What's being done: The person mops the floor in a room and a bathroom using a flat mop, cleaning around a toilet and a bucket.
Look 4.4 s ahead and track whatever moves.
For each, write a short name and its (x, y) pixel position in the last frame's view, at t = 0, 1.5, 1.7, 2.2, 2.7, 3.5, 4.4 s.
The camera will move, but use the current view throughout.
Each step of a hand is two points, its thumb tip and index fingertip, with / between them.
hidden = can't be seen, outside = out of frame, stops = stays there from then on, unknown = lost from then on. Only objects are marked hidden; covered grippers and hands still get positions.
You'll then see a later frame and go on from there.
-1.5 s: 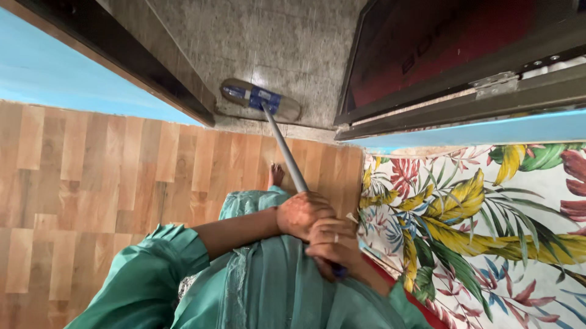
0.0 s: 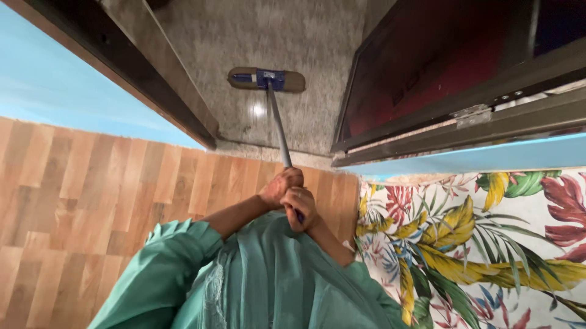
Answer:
flat mop with blue head and grey handle: (273, 102) (266, 99) (268, 124) (278, 83) (301, 95) outside (298, 37)
left hand: (301, 197)/(301, 188) (288, 190)/(289, 182) (294, 218)/(296, 208) (290, 176)/(293, 168) (331, 193)/(335, 184) (302, 107)/(309, 94) (303, 129)/(305, 126)
right hand: (287, 207)/(284, 203) (272, 194)/(268, 192) (282, 228)/(278, 225) (280, 178)/(276, 173) (332, 189)/(329, 192) (302, 91)/(300, 88) (294, 120)/(293, 121)

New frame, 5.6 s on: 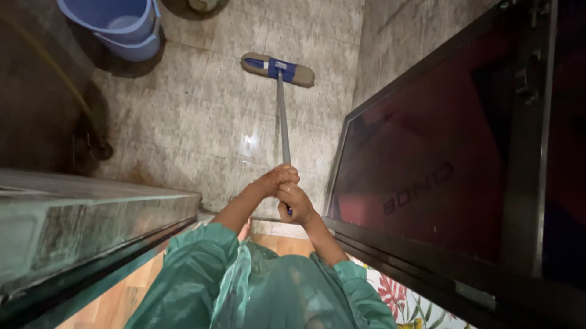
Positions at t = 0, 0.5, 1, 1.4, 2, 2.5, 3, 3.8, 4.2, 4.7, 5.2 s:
flat mop with blue head and grey handle: (281, 96) (280, 175) (279, 266) (275, 191) (269, 159) (273, 289) (273, 223) (273, 206) (279, 286) (274, 189) (268, 176)
left hand: (287, 194)/(290, 186) (289, 264)/(292, 262) outside (295, 317)/(304, 297) (287, 242)/(290, 235) outside outside/(290, 325) (303, 297)/(302, 281) outside (300, 273)/(296, 264) (295, 259)/(294, 244)
right hand: (284, 204)/(279, 199) (274, 300)/(274, 288) outside (289, 327)/(289, 324) (279, 262)/(273, 260) outside outside (282, 303)/(285, 306) outside (279, 292)/(279, 293) (275, 262)/(284, 273)

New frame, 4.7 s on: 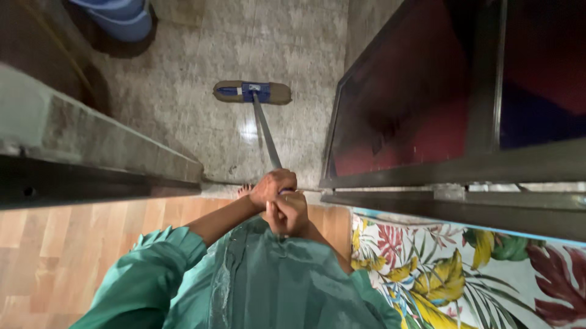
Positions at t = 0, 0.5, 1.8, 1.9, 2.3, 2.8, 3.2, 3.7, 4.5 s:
flat mop with blue head and grey handle: (261, 114) (256, 107) (247, 94) (249, 87) (258, 124) (262, 160) (247, 80) (241, 52) outside
left hand: (293, 198)/(288, 190) (289, 192)/(287, 178) (286, 177)/(284, 169) (289, 168)/(285, 161) (319, 193)/(315, 182) (337, 251)/(335, 243) (320, 158)/(314, 150) (338, 127)/(338, 120) (330, 3)/(325, 5)
right hand: (271, 202)/(271, 204) (267, 182)/(276, 193) (256, 174)/(271, 185) (261, 166)/(275, 175) (293, 189)/(304, 198) (330, 250)/(336, 262) (301, 146)/(312, 157) (330, 104)/(335, 117) outside

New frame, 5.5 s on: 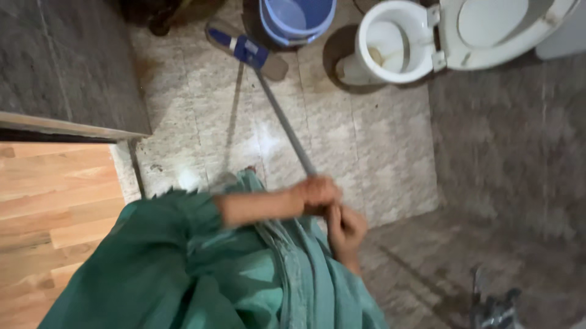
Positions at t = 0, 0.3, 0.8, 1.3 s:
flat mop with blue head and grey handle: (265, 85) (264, 93) (282, 70) (331, 131)
left hand: (330, 206)/(328, 201) (357, 200)/(355, 200) (349, 152)/(347, 144) (401, 189)/(395, 181)
right hand: (333, 204)/(336, 221) (372, 204)/(367, 211) (341, 157)/(353, 166) (403, 207)/(412, 210)

